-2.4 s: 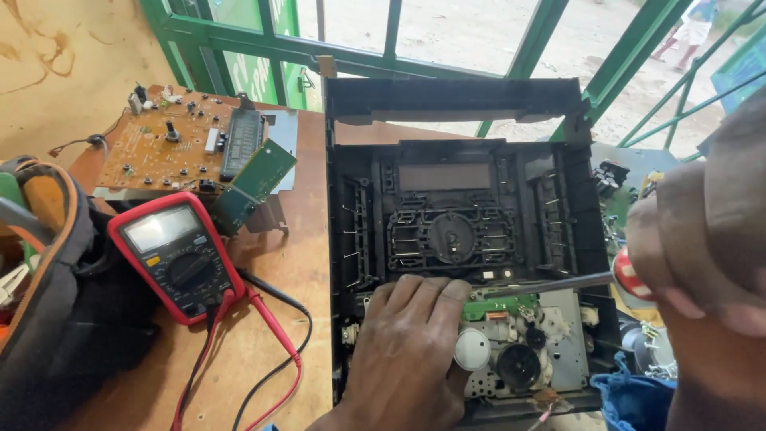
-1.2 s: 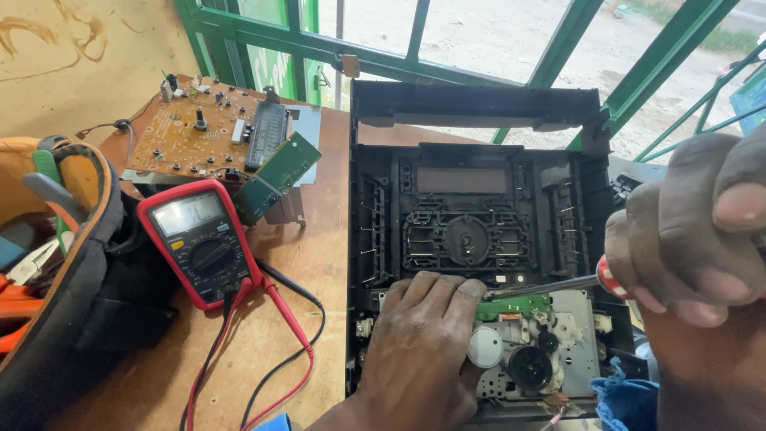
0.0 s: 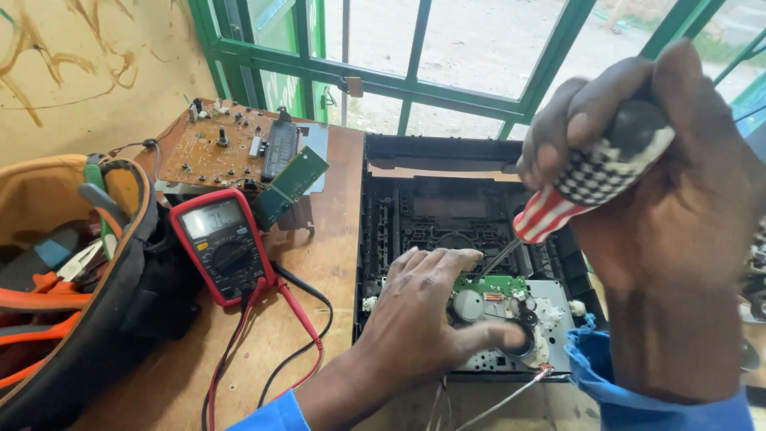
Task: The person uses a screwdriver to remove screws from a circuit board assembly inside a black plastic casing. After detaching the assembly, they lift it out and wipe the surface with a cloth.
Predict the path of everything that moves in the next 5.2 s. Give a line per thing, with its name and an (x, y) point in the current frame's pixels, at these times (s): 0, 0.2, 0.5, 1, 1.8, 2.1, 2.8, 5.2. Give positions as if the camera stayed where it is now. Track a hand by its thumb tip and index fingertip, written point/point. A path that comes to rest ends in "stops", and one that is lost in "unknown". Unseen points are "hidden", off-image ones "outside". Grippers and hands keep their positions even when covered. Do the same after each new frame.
screwdriver with stars-and-stripes handle: (551, 210) (568, 207) (562, 205) (560, 199) (573, 173) (597, 193) (550, 179) hidden
left hand: (522, 348)/(480, 251) (517, 275)/(520, 234) (521, 244)/(533, 252) (533, 251)/(518, 246) (526, 246)/(507, 242) (520, 246)/(525, 245) (534, 247)/(501, 232) (653, 380)/(684, 307)
right hand: (673, 55)/(576, 127) (725, 79)/(587, 112) (699, 45)/(572, 130) (667, 74)/(557, 106) (701, 74)/(608, 83) (740, 125)/(587, 109) (512, 105)/(545, 116) unknown

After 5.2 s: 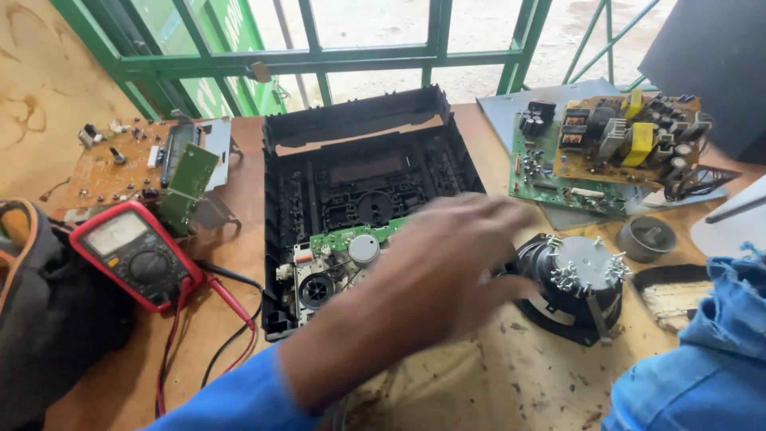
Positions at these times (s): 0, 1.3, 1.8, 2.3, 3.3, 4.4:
screwdriver with stars-and-stripes handle: hidden hidden hidden (366, 125) (253, 244) (371, 212)
metal cassette mechanism with circuit board: (359, 273) (356, 212) (295, 186) (216, 189) (196, 203) (202, 267)
black plastic casing: (375, 204) (375, 204) (375, 204) (375, 204) (385, 171) (365, 135)
left hand: (528, 294)/(554, 218) (371, 241)/(348, 174) (279, 214)/(281, 160) (223, 202)/(249, 176) (214, 161)/(276, 137) (197, 230)/(258, 217)

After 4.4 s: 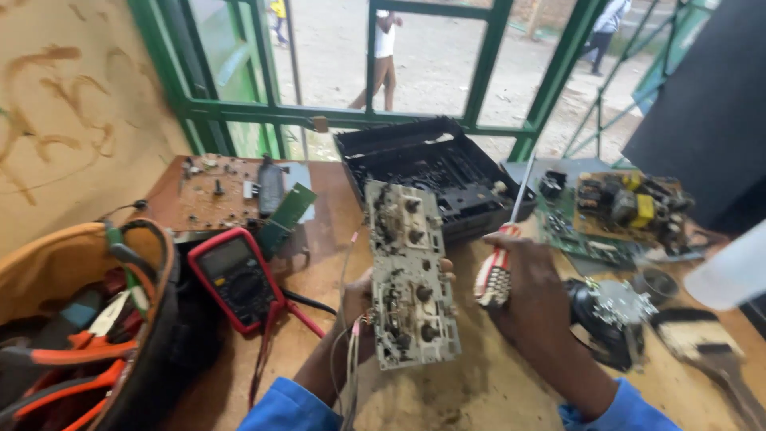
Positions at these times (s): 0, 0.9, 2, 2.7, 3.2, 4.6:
screwdriver with stars-and-stripes handle: (504, 243) (526, 324) stops
metal cassette mechanism with circuit board: (410, 273) (427, 318) (438, 330) (429, 323) (440, 342) (452, 365)
wooden-handled paintbrush: (716, 359) (716, 359) hidden (548, 270) (517, 194) (513, 262)
left hand: (380, 249)/(415, 242) (394, 319)/(397, 286) (390, 290)/(399, 272) (384, 273)/(428, 268) (396, 275)/(418, 263) (465, 359)/(483, 338)
right hand: (481, 277)/(488, 237) (527, 355)/(528, 303) unknown

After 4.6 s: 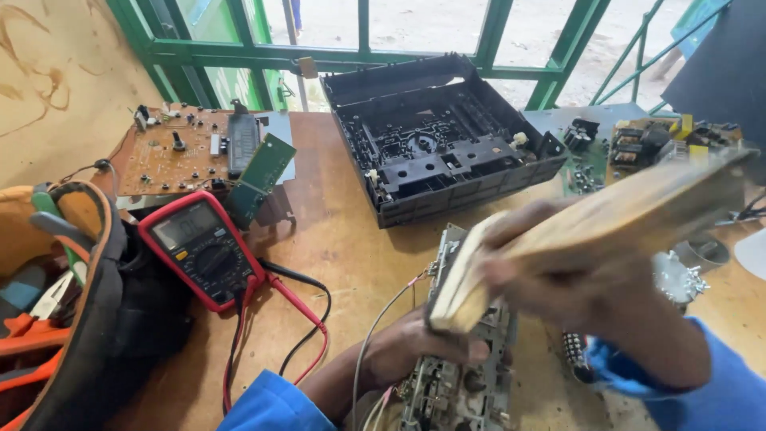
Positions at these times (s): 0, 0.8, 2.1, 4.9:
metal cassette mechanism with circuit board: (464, 353) (464, 357) (444, 333) (449, 347)
wooden-handled paintbrush: (563, 239) (538, 266) (602, 173) (557, 219)
left hand: (482, 350)/(501, 320) (467, 388)/(512, 349) (419, 357)/(446, 349) (433, 362)/(469, 356)
right hand: (535, 207)/(533, 211) (486, 275)/(519, 247) (536, 193)/(550, 199) (499, 250)/(506, 242)

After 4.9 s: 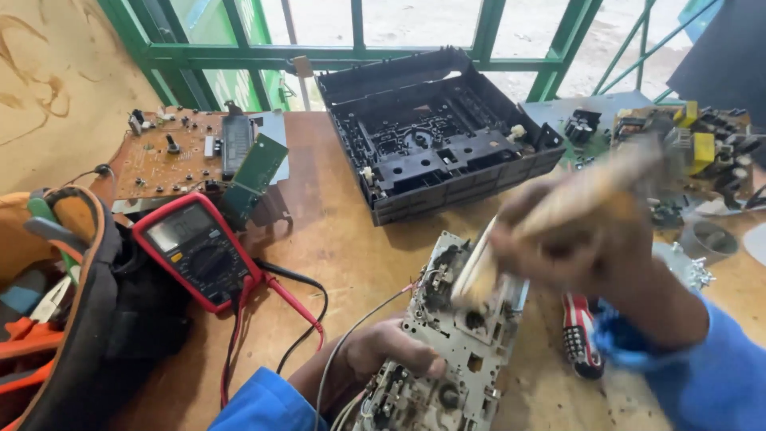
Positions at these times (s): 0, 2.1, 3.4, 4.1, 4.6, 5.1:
metal cassette mechanism with circuit board: (449, 347) (412, 312) (424, 319) (410, 319) (408, 304) (370, 275)
wooden-handled paintbrush: (551, 215) (534, 215) (492, 230) (478, 302) (496, 312) (481, 324)
left hand: (432, 363)/(470, 356) (371, 233)/(449, 245) (379, 232)/(457, 228) (362, 223)/(452, 256) (356, 216)/(448, 230) (318, 211)/(376, 204)
right hand: (496, 249)/(503, 240) (475, 208)/(472, 207) (450, 242)/(444, 223) (447, 312)/(418, 257) (423, 324)/(392, 296) (423, 308)/(425, 263)

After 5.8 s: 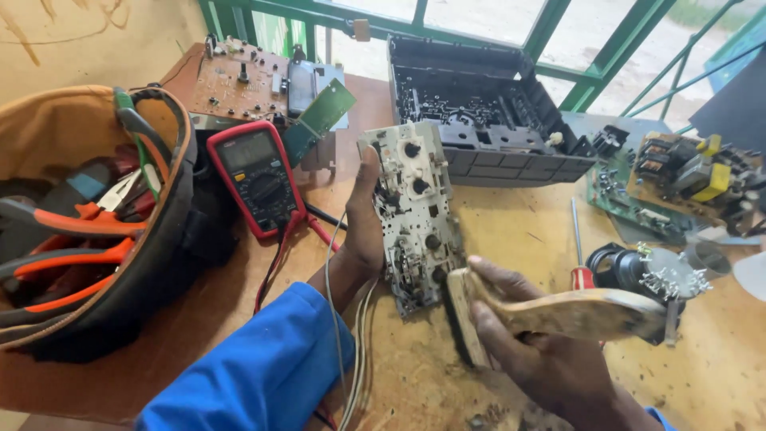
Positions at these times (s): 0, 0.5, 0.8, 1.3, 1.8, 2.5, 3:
wooden-handled paintbrush: (527, 317) (528, 319) (493, 342) (524, 311) (538, 320) (527, 256) (529, 311)
left hand: (372, 158)/(407, 145) (359, 146)/(428, 153) (377, 140)/(435, 145) (374, 153)/(379, 139) (384, 147)/(452, 162) (387, 153)/(397, 147) (378, 155)/(381, 147)
right hand: (471, 322)/(464, 272) (466, 323)/(454, 266) (454, 313)/(445, 265) (487, 313)/(456, 267) (495, 333)/(476, 283) (485, 258)/(484, 217) (481, 288)/(480, 246)

